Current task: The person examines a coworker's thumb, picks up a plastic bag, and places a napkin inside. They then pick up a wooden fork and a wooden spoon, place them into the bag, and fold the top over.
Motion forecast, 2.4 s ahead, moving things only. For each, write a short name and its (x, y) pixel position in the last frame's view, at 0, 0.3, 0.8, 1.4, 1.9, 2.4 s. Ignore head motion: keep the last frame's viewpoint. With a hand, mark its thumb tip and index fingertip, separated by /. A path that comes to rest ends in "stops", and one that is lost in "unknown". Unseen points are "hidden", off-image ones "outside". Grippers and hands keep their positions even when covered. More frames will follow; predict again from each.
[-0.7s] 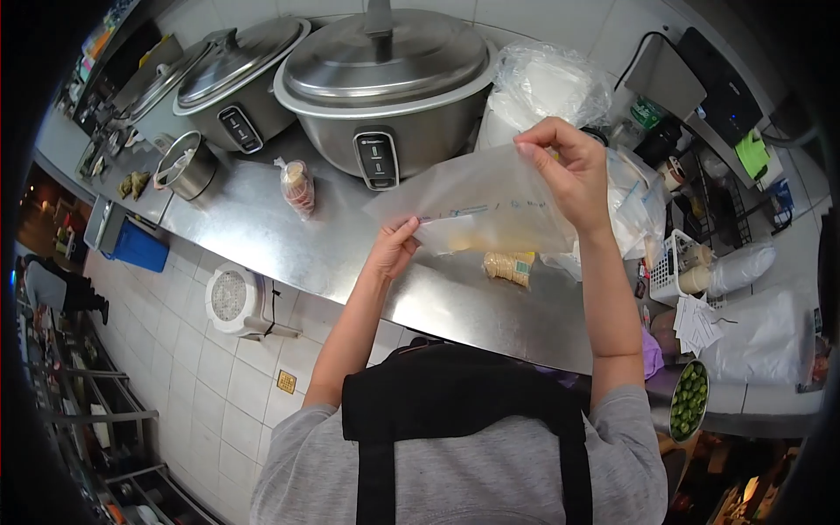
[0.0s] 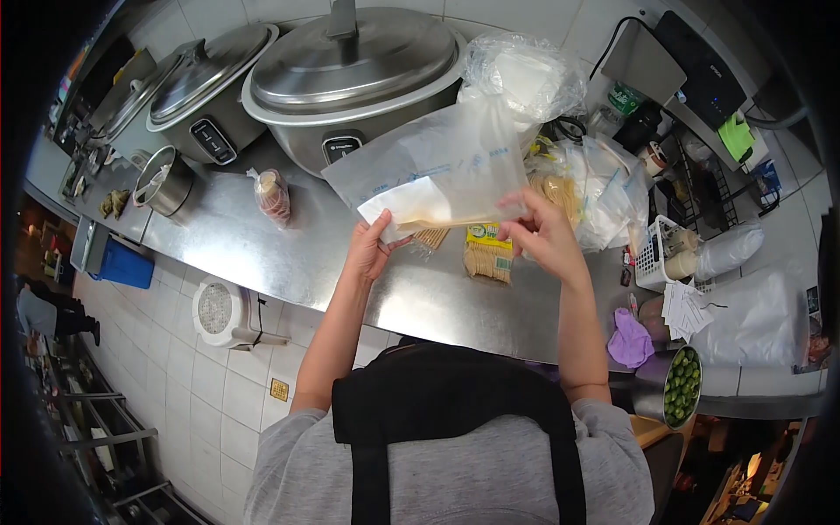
clear plastic bag with napkin and wooden cutlery: (430, 173) (429, 179) (417, 212) (411, 202) (377, 255) (367, 285)
left hand: (385, 209)/(393, 203) (383, 216)/(391, 210) (392, 241)/(411, 233) (368, 247)/(384, 236) (329, 292)/(328, 286) (335, 323)/(337, 308)
right hand: (509, 226)/(505, 208) (554, 188)/(550, 190) (458, 185)/(467, 184) (449, 172)/(459, 175) (441, 236)/(437, 230) (389, 307)/(386, 299)

